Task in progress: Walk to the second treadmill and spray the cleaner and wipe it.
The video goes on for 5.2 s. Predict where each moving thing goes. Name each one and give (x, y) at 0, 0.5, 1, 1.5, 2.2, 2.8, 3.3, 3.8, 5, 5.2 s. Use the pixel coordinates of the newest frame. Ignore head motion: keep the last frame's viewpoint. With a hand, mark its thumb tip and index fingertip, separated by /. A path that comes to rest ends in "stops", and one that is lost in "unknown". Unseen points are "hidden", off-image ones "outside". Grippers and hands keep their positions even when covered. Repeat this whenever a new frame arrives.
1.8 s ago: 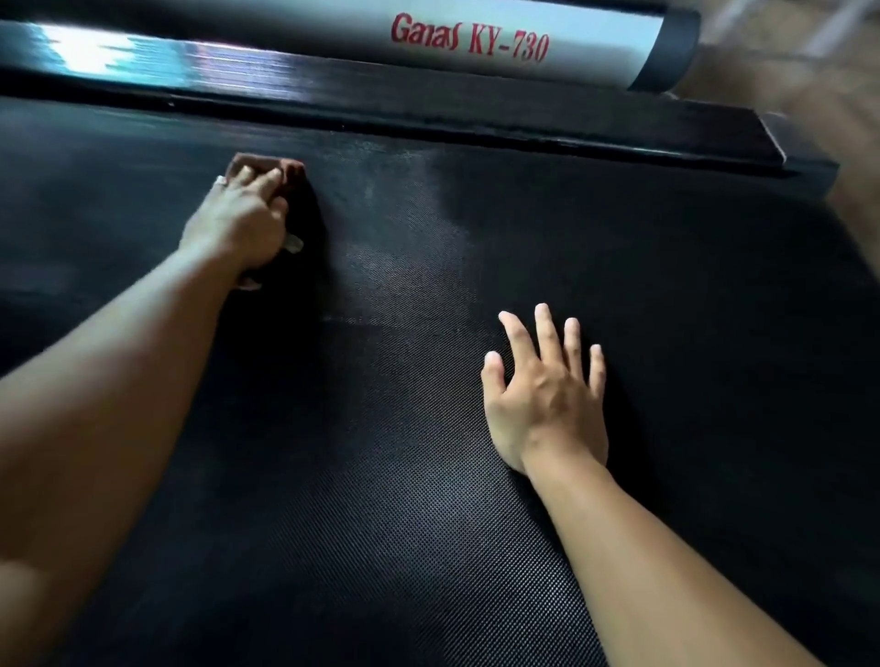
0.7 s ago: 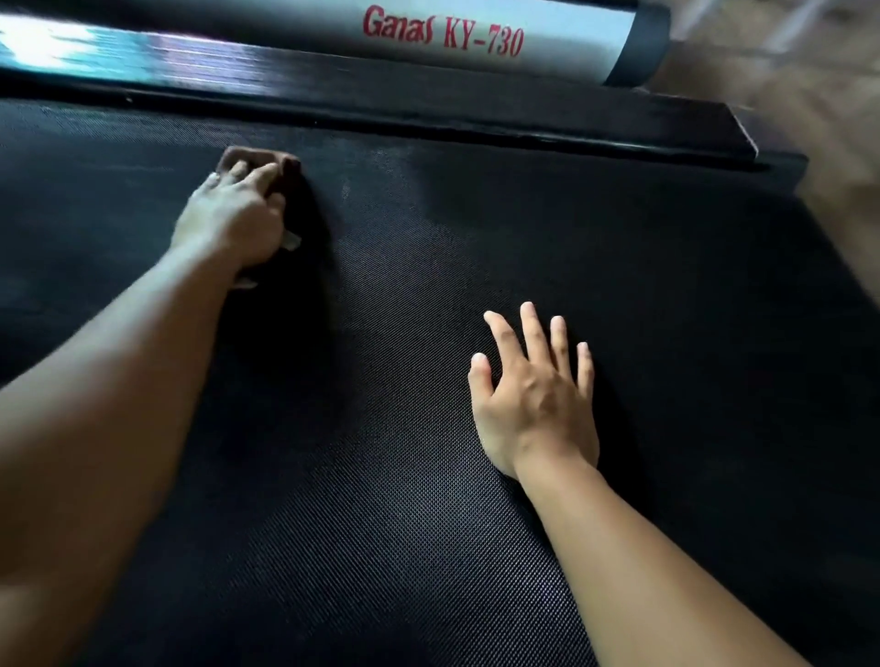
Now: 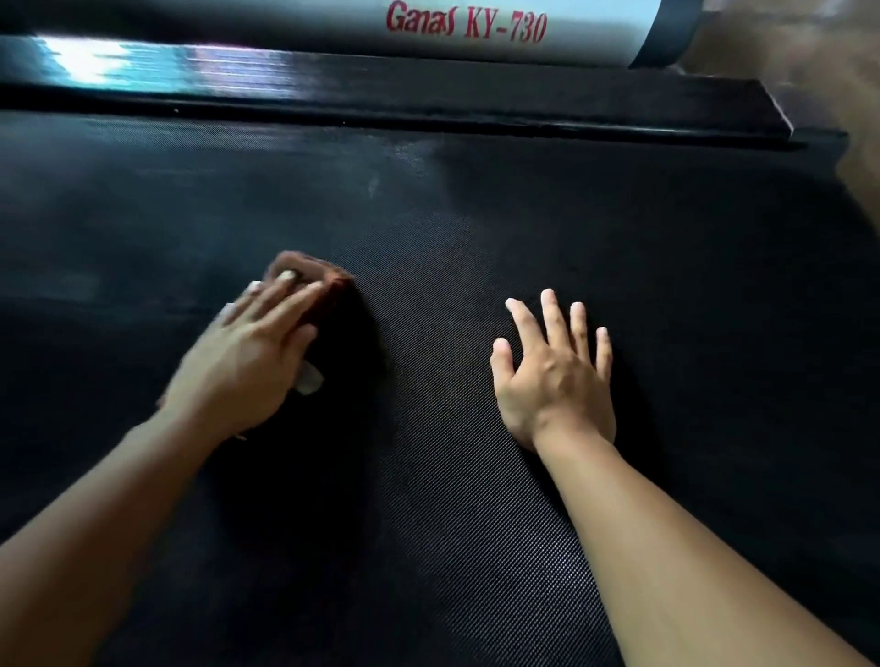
brown cleaning cloth: (293, 300) (400, 245) (311, 288) (427, 283) (379, 258) (356, 267) (616, 267) (473, 282) (503, 186) (606, 219)
left hand: (309, 329)/(316, 285) (420, 268)/(426, 229) (327, 311)/(332, 268) (443, 314)/(452, 268) (401, 280)/(404, 234) (380, 287)/(374, 240) (633, 303)/(637, 260) (492, 310)/(491, 259) (526, 205)/(518, 167) (625, 248)/(637, 209)
right hand: (503, 340)/(515, 296) (504, 340)/(516, 296) (503, 339)/(516, 295) (503, 340)/(516, 296) (507, 336)/(517, 294) (528, 338)/(531, 300) (705, 334)/(708, 303) (700, 329)/(705, 294) stops

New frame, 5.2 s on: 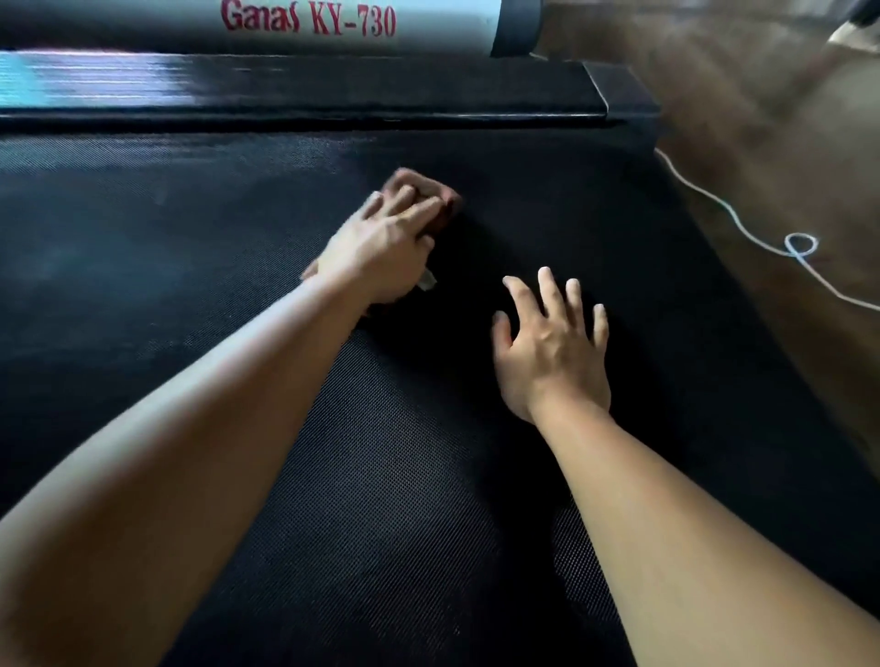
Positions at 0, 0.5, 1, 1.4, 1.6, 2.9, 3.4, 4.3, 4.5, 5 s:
brown cleaning cloth: (408, 210) (249, 228) (345, 154) (428, 256) (385, 309) (209, 503) (98, 437) (225, 441) (331, 342) (316, 498)
left hand: (431, 239)/(441, 198) (271, 258)/(268, 213) (372, 175)/(369, 137) (440, 302)/(460, 243) (391, 357)/(411, 307) (252, 557)/(247, 463) (141, 470)/(116, 398) (268, 478)/(238, 408) (373, 379)/(342, 313) (356, 556)/(332, 475)
right hand: (502, 313)/(511, 276) (502, 312)/(511, 275) (504, 314)/(513, 275) (504, 314)/(514, 281) (499, 322)/(507, 292) (360, 537)/(366, 465) (390, 524)/(401, 450) (550, 475)/(553, 413) (556, 468)/(554, 408) (557, 461)/(570, 395)

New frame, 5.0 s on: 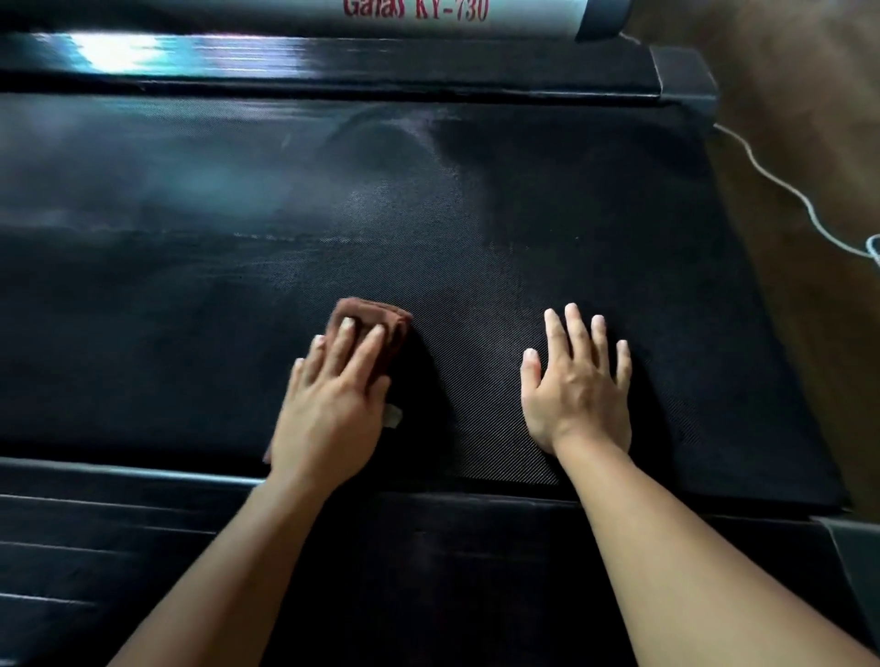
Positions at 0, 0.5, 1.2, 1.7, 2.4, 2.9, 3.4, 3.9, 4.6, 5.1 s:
brown cleaning cloth: (362, 340) (453, 255) (378, 294) (443, 338) (641, 318) (452, 326) (707, 306) (576, 327) (806, 411) (706, 297)
left hand: (381, 379)/(374, 332) (472, 283)/(468, 239) (400, 322)/(387, 276) (456, 379)/(460, 322) (656, 357)/(672, 304) (463, 367)/(462, 314) (711, 349)/(731, 300) (577, 369)/(592, 317) (797, 463)/(820, 430) (690, 331)/(725, 294)
right hand: (533, 350)/(555, 309) (533, 350)/(556, 309) (540, 348)/(558, 306) (544, 351)/(558, 317) (755, 461)/(788, 419) (748, 459)/(787, 417) (755, 460)/(794, 414) (770, 485)/(813, 437) (848, 543)/outside (843, 543)/outside

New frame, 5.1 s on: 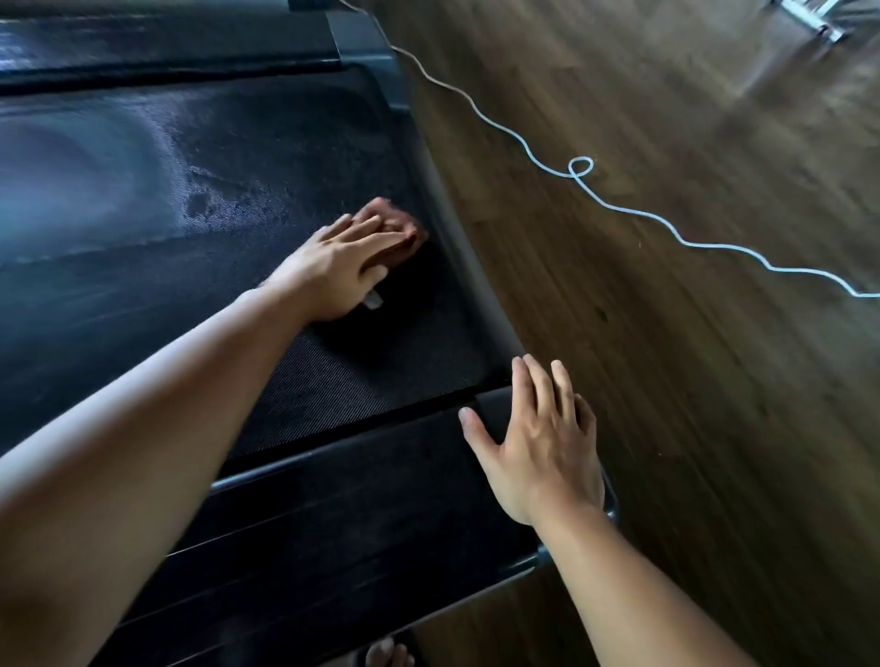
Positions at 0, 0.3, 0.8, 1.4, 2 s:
brown cleaning cloth: (381, 238) (463, 309) (405, 337) (203, 203) (223, 136)
left hand: (379, 272)/(397, 232) (463, 345)/(485, 322) (397, 372)/(422, 336) (219, 228)/(215, 184) (261, 166)/(235, 119)
right hand: (467, 409)/(519, 354) (467, 407)/(520, 354) (464, 409)/(515, 356) (396, 236)/(420, 213) (386, 218)/(406, 190)

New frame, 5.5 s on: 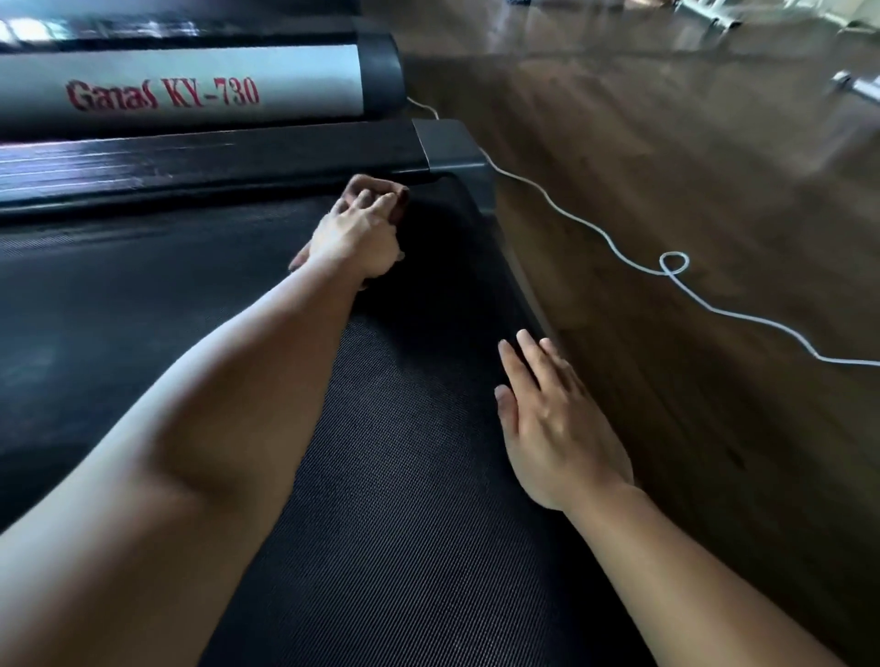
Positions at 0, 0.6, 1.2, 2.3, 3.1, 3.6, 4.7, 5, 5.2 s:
brown cleaning cloth: (370, 206) (386, 212) (480, 254) outside outside (340, 665) (304, 635) outside outside
left hand: (399, 239)/(393, 194) (395, 234)/(408, 204) (475, 276)/(503, 243) outside outside outside outside outside outside
right hand: (502, 383)/(505, 335) (503, 387)/(505, 338) (505, 387)/(509, 343) outside outside outside/(326, 640) outside/(307, 589) outside/(225, 644) outside

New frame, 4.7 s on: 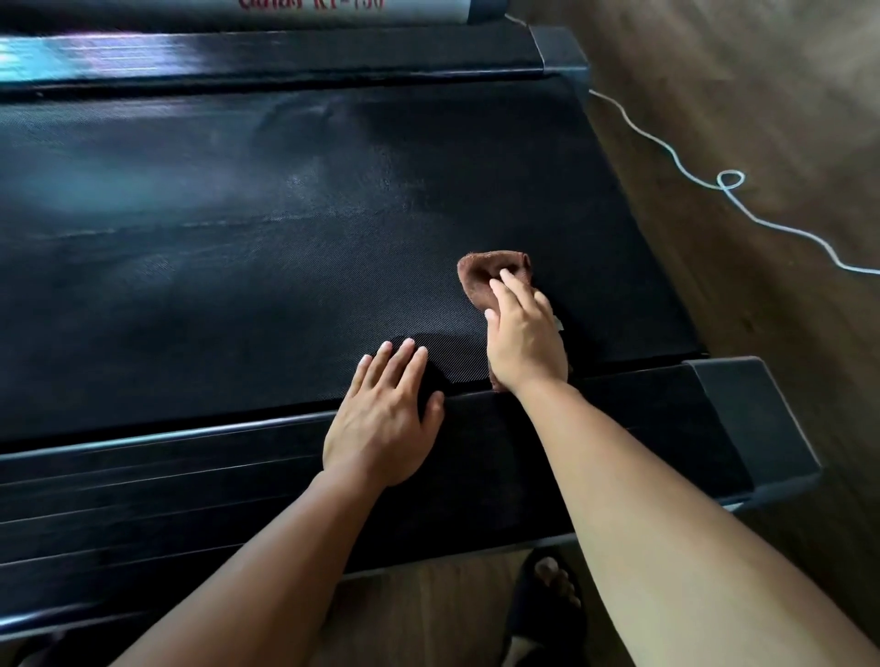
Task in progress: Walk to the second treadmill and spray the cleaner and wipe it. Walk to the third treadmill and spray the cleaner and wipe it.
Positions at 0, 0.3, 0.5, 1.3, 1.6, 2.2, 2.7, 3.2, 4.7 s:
brown cleaning cloth: (498, 296) (473, 296) (420, 291) outside outside outside outside outside outside
clear spray bottle with white and red trigger: hidden hidden hidden outside outside outside outside outside (281, 52)
left hand: (439, 392)/(421, 342) (427, 386)/(407, 346) (349, 382)/(337, 337) outside outside outside outside outside outside
right hand: (491, 311)/(497, 279) (470, 314)/(472, 280) (418, 315)/(418, 278) outside outside outside outside outside outside

